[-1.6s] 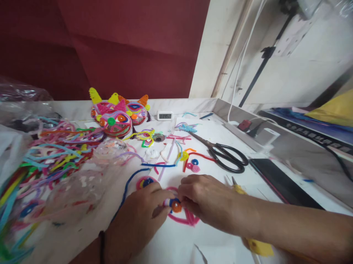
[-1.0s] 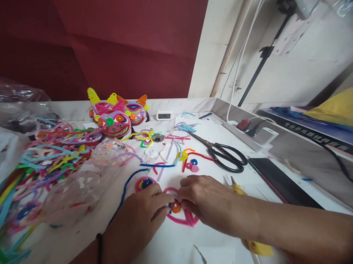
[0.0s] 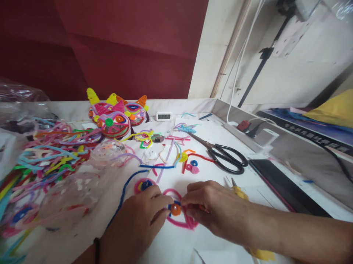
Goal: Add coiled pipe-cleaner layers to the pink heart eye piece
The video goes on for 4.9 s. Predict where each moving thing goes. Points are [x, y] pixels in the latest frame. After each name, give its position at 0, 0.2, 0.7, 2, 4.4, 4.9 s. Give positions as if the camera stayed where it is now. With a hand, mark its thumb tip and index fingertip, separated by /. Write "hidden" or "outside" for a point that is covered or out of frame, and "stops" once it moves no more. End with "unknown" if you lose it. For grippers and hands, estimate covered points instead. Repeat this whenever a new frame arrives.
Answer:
right hand: [192, 210]/[196, 221] [194, 209]/[197, 222] [194, 214]/[197, 225] [192, 219]/[195, 228] [186, 213]/[193, 225] [191, 219]/[183, 224]

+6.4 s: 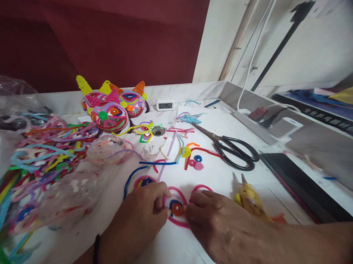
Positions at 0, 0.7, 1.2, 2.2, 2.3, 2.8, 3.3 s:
left hand: [161, 210]/[167, 209] [162, 208]/[176, 198] [164, 210]/[180, 202] [166, 207]/[182, 206] [166, 208]/[182, 205] [168, 207]/[182, 205] [166, 209]/[180, 210]
right hand: [208, 224]/[194, 226] [191, 230]/[188, 225] [197, 228]/[189, 226] [204, 224]/[191, 232] [202, 223]/[188, 231] [202, 220]/[195, 231] [203, 217]/[187, 223]

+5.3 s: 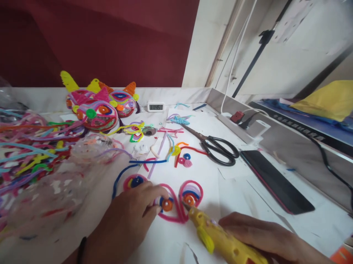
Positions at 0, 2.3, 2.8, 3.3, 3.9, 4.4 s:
yellow hot glue gun: [229, 246] hidden [246, 224] [231, 200] [230, 191] [230, 191]

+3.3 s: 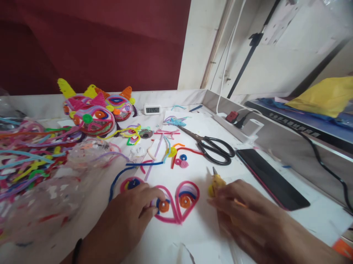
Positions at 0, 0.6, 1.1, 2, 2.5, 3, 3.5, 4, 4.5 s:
yellow hot glue gun: [226, 199] [225, 190] stops
left hand: [155, 207]/[167, 206] [154, 207]/[166, 207] [154, 207]/[166, 206] [152, 208]/[159, 203] [151, 209]/[159, 195] [154, 209]/[159, 191] [152, 209]/[159, 191] [150, 209]/[160, 193] [151, 210]/[160, 194]
right hand: [229, 215]/[209, 208] [186, 223]/[177, 218] [187, 222]/[177, 215] [185, 224]/[179, 217] [182, 217]/[183, 216] [184, 217]/[184, 218] [188, 217]/[182, 215] [188, 219]/[181, 216] [189, 218]/[183, 218]

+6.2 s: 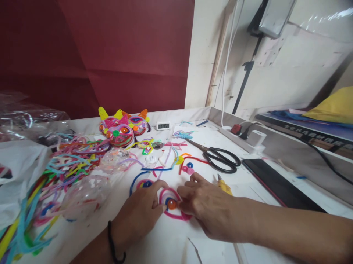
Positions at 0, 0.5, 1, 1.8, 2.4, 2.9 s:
left hand: [163, 205]/[168, 191] [162, 206]/[169, 194] [163, 205]/[170, 195] [162, 205]/[173, 197] [162, 204]/[175, 199] [163, 204]/[173, 207]
right hand: [196, 219]/[189, 217] [196, 213]/[190, 215] [196, 213]/[190, 214] [195, 206]/[185, 210] [199, 208]/[182, 211] [196, 209]/[178, 209]

